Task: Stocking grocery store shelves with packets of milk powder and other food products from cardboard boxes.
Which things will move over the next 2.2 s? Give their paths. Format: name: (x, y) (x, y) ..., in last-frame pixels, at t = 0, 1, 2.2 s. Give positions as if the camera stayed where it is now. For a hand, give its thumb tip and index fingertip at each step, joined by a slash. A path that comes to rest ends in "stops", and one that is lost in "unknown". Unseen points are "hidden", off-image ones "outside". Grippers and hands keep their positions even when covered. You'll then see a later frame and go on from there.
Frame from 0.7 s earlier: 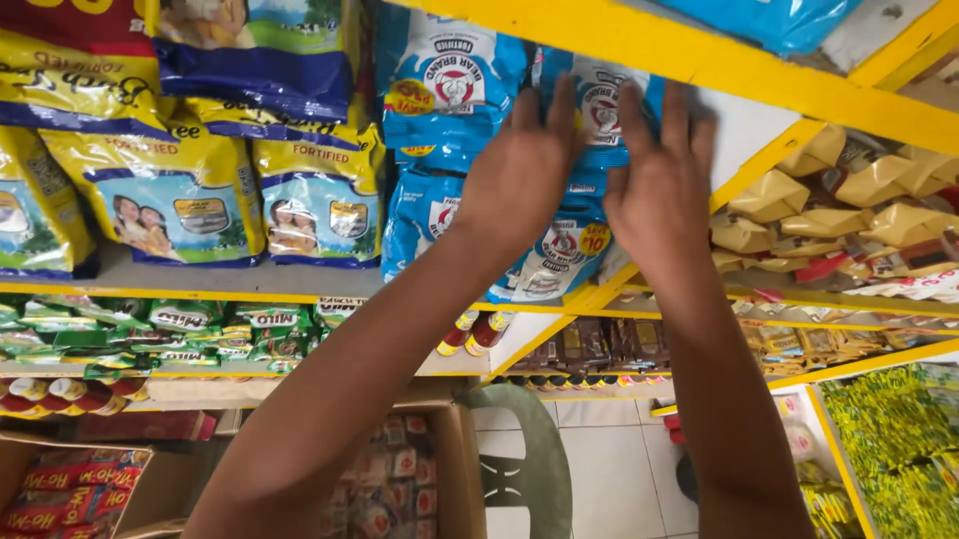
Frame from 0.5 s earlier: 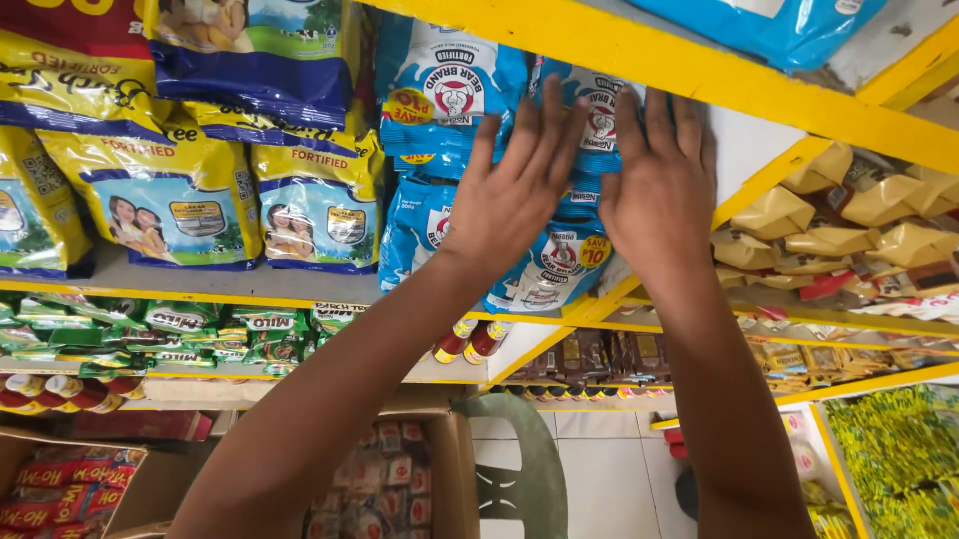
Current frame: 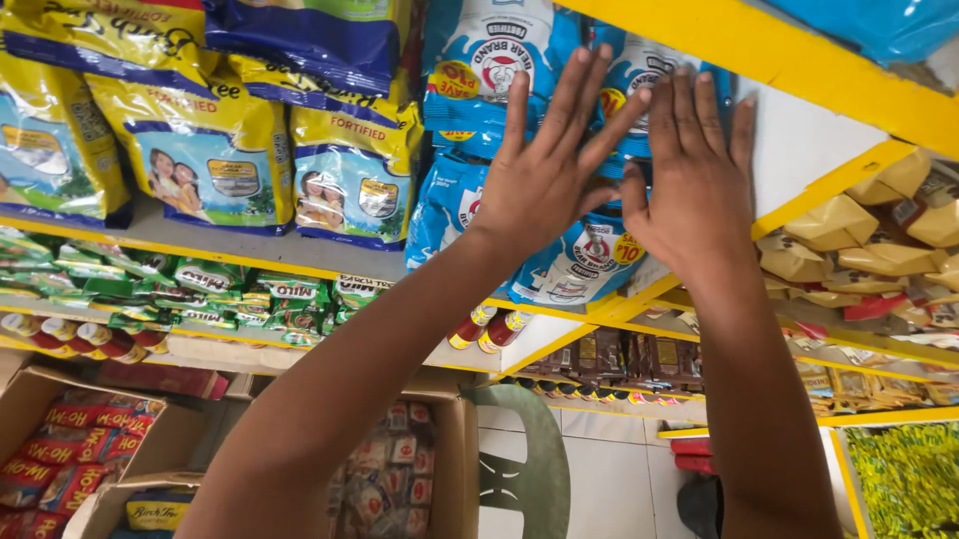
left hand: (622, 190)/(646, 89) outside outside
right hand: (636, 175)/(665, 85) outside outside

